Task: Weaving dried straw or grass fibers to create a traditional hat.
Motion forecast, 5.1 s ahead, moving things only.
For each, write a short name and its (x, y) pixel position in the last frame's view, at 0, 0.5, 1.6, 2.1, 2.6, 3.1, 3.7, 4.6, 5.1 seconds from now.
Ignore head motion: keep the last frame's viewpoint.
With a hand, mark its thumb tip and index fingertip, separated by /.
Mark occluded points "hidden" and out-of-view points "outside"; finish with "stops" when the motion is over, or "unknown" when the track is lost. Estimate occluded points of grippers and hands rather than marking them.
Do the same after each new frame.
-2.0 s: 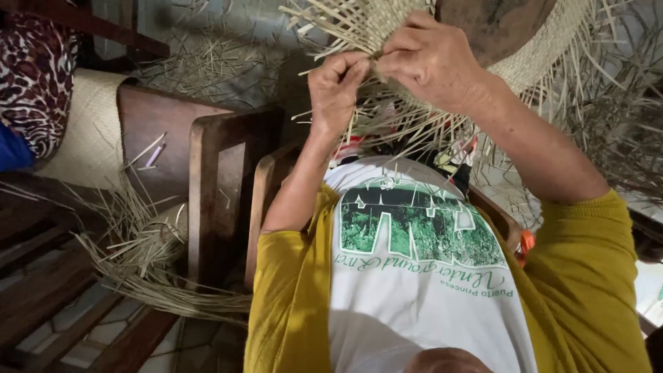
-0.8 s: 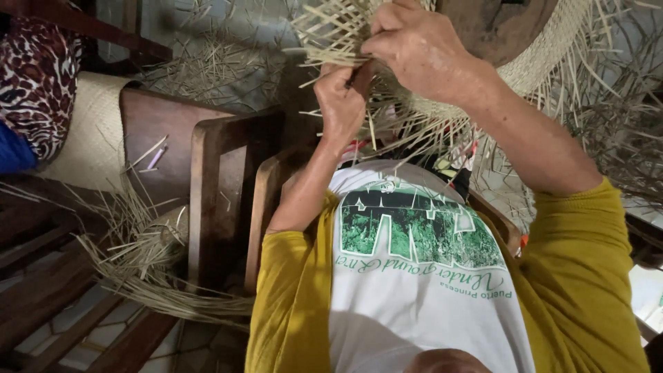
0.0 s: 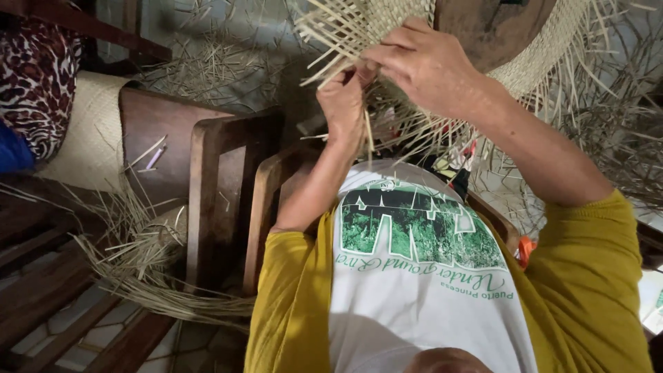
left hand: (374, 64)/(367, 60) (371, 68)/(366, 72) (365, 70)/(368, 59) (366, 59)/(360, 59) (362, 58)/(364, 72) (367, 59)/(362, 69) (374, 57)/(363, 69) (365, 48)/(361, 69) (374, 58)/(364, 51)
right hand: (380, 75)/(368, 54) (379, 64)/(378, 71) (354, 60)/(367, 54) (357, 50)/(380, 63) (373, 67)/(378, 72) (359, 42)/(367, 41) (362, 31)/(365, 40) (390, 68)/(391, 74) (379, 45)/(368, 42)

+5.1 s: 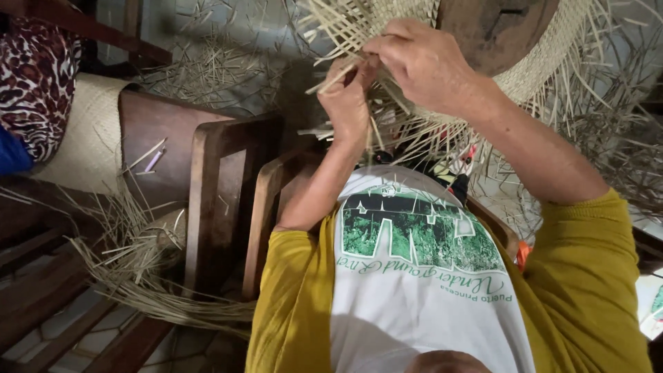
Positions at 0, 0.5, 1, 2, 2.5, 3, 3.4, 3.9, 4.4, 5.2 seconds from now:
left hand: (375, 62)/(366, 55) (357, 65)/(361, 71) (362, 66)/(364, 60) (366, 63)/(367, 69) (359, 70)/(359, 72) (357, 69)/(355, 76) (361, 61)/(365, 67) (373, 57)/(351, 77) (367, 53)/(354, 71) (368, 57)/(359, 54)
right hand: (381, 50)/(369, 47) (368, 73)/(375, 73) (361, 81)/(388, 71) (371, 32)/(381, 41) (353, 60)/(356, 53) (365, 40)/(377, 51) (366, 48)/(369, 54) (361, 31)/(371, 43) (384, 62)/(391, 71) (369, 56)/(374, 55)

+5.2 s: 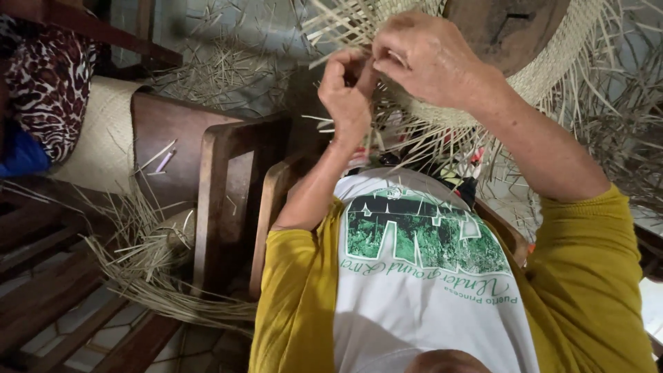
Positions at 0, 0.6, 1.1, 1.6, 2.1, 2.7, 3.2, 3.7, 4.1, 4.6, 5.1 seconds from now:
left hand: (374, 61)/(364, 58) (368, 59)/(368, 68) (362, 57)/(366, 63) (366, 59)/(363, 66) (362, 59)/(364, 69) (374, 58)/(370, 62) (375, 55)/(365, 70) (369, 56)/(374, 58) (370, 47)/(356, 68) (373, 56)/(365, 50) (372, 44)/(367, 55)
right hand: (374, 61)/(379, 60) (366, 67)/(393, 82) (379, 56)/(380, 65) (375, 27)/outside (367, 55)/(370, 60) (364, 43)/(364, 40) (366, 43)/(371, 50) (368, 48)/(365, 34) (398, 63)/(394, 78) (377, 49)/(369, 45) (374, 65)/(378, 66)

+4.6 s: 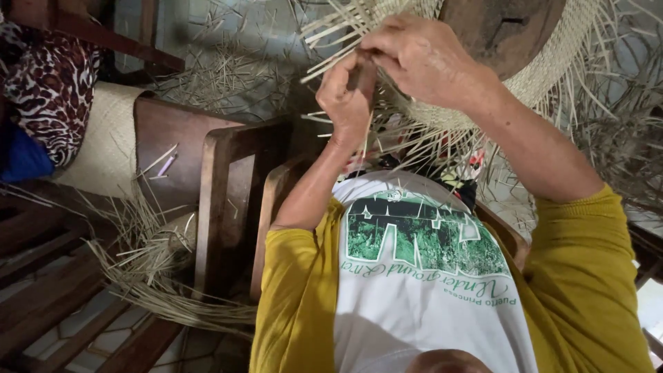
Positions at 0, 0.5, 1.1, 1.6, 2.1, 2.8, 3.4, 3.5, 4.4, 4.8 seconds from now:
left hand: (372, 61)/(364, 55) (371, 50)/(367, 60) (363, 52)/(365, 60) (364, 53)/(353, 68) (362, 52)/(365, 63) (363, 48)/(364, 63) (371, 49)/(376, 51) (367, 51)/(374, 48) (368, 53)/(364, 51) (352, 37)/(352, 56)
right hand: (376, 54)/(368, 50) (373, 70)/(378, 71) (371, 49)/(378, 51) (374, 60)/(360, 41) (368, 58)/(365, 56) (376, 50)/(380, 58) (365, 32)/(366, 28) (366, 34)/(364, 35) (375, 42)/(366, 36) (370, 60)/(350, 42)

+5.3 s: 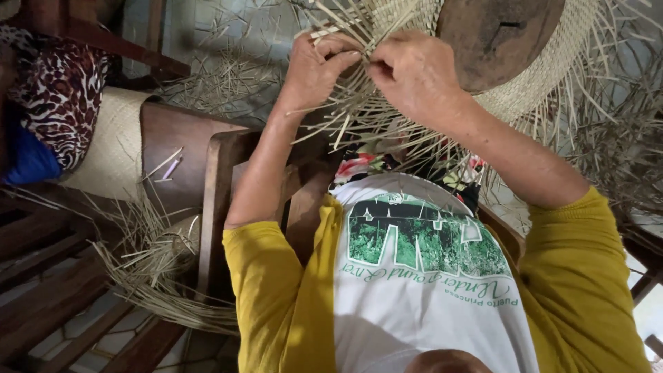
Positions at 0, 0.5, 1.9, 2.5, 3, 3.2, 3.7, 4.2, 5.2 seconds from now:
woven straw hat on round wooden form: (474, 54) (475, 51) (476, 52) (479, 50) (436, 47) (437, 46) (489, 57) (487, 62) (488, 66)
left hand: (359, 52)/(362, 59) (359, 51)/(356, 64) (371, 50)/(363, 64) (369, 42)/(370, 59) (342, 61)/(318, 87) (347, 68)/(331, 90) (396, 76)/(393, 84) (391, 77)/(386, 74) (386, 79)/(386, 85)
right hand: (374, 61)/(378, 69) (395, 49)/(371, 20) (374, 26)/(371, 44) (381, 53)/(387, 67) (463, 9)/(479, 42) (474, 9)/(473, 28) (542, 28)/(555, 16) (405, 80)/(389, 73) (388, 99)/(393, 91)

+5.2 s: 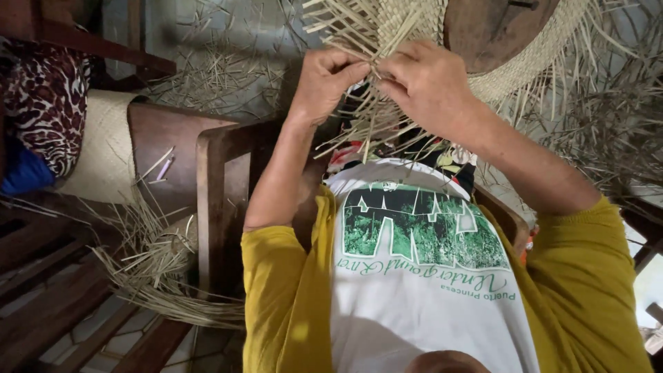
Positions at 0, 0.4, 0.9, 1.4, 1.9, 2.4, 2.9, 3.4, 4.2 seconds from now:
left hand: (370, 65)/(371, 71) (368, 63)/(372, 64) (369, 64)/(366, 78) (370, 67)/(369, 71) (368, 65)/(359, 78) (372, 56)/(373, 70) (379, 57)/(374, 77) (375, 53)/(360, 67) (361, 46)/(347, 69)
right hand: (374, 86)/(378, 77) (383, 60)/(389, 70) (391, 68)/(370, 45) (363, 61)/(363, 55) (362, 52)/(373, 55) (380, 57)/(382, 61) (376, 35)/(377, 41) (392, 70)/(393, 75) (374, 73)/(358, 54)

